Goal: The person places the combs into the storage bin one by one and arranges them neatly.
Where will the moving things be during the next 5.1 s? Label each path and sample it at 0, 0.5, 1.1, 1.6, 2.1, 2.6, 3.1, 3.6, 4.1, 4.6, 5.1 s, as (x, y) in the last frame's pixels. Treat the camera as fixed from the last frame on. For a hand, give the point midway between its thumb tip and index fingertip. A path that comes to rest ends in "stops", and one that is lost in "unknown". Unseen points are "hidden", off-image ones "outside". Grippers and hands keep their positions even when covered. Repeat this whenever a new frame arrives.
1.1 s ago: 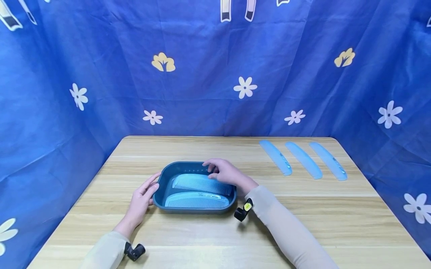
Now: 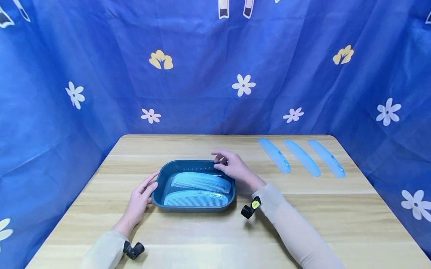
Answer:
right hand: (201, 160) (204, 157) (215, 151) (225, 149) (233, 149) (240, 150) (247, 154) (256, 154) (264, 150) (269, 147) (269, 147)

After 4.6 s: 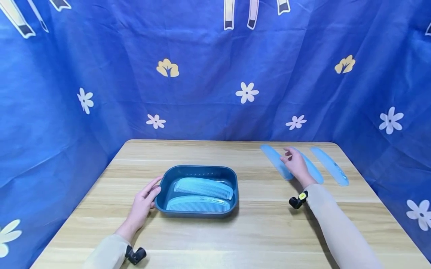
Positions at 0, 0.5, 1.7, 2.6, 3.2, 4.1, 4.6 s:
translucent blue comb: (277, 161) (277, 161) (277, 161) (277, 163) (276, 162) (270, 161) (266, 161)
right hand: (272, 153) (272, 153) (268, 159) (268, 157) (267, 155) (262, 154) (258, 155)

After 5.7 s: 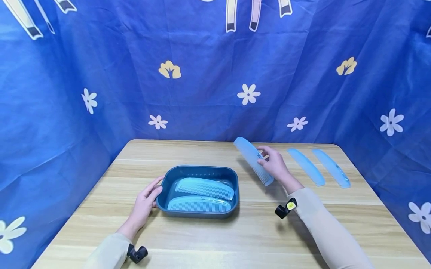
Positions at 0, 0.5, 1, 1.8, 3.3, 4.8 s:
translucent blue comb: (254, 160) (247, 160) (240, 161) (223, 164) (200, 191) (200, 203)
right hand: (246, 155) (240, 154) (233, 156) (215, 159) (191, 188) (191, 196)

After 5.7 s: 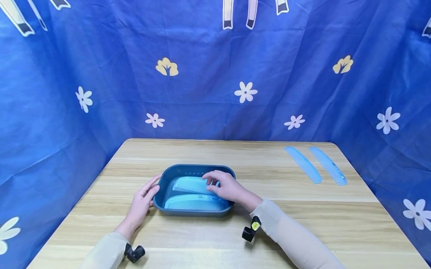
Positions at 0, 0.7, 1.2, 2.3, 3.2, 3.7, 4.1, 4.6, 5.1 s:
right hand: (193, 184) (204, 174) (211, 170) (228, 167) (245, 167) (255, 166) (263, 166) (274, 164) (285, 161)

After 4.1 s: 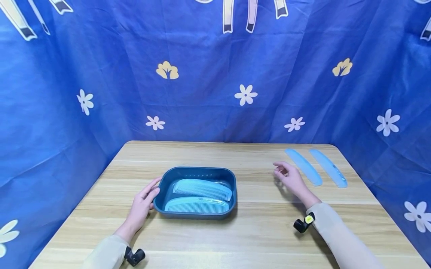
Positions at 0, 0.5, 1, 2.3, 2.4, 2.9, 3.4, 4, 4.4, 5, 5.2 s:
translucent blue comb: (305, 166) (305, 166) (305, 166) (302, 164) (302, 164) (302, 164) (302, 164) (304, 166) (302, 167) (297, 167) (294, 167)
right hand: (263, 168) (274, 166) (285, 163) (296, 160) (296, 161) (294, 162) (293, 162) (295, 160) (294, 160) (289, 159) (287, 159)

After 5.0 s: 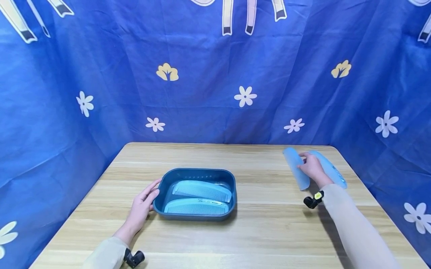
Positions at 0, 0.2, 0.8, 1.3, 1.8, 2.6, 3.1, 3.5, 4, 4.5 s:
translucent blue comb: (296, 168) (294, 168) (285, 167) (280, 166) (272, 164) (260, 162) (247, 163) (237, 164) (226, 166) (215, 166)
right hand: (288, 160) (286, 160) (277, 159) (272, 158) (264, 157) (251, 155) (239, 156) (229, 157) (218, 159) (206, 160)

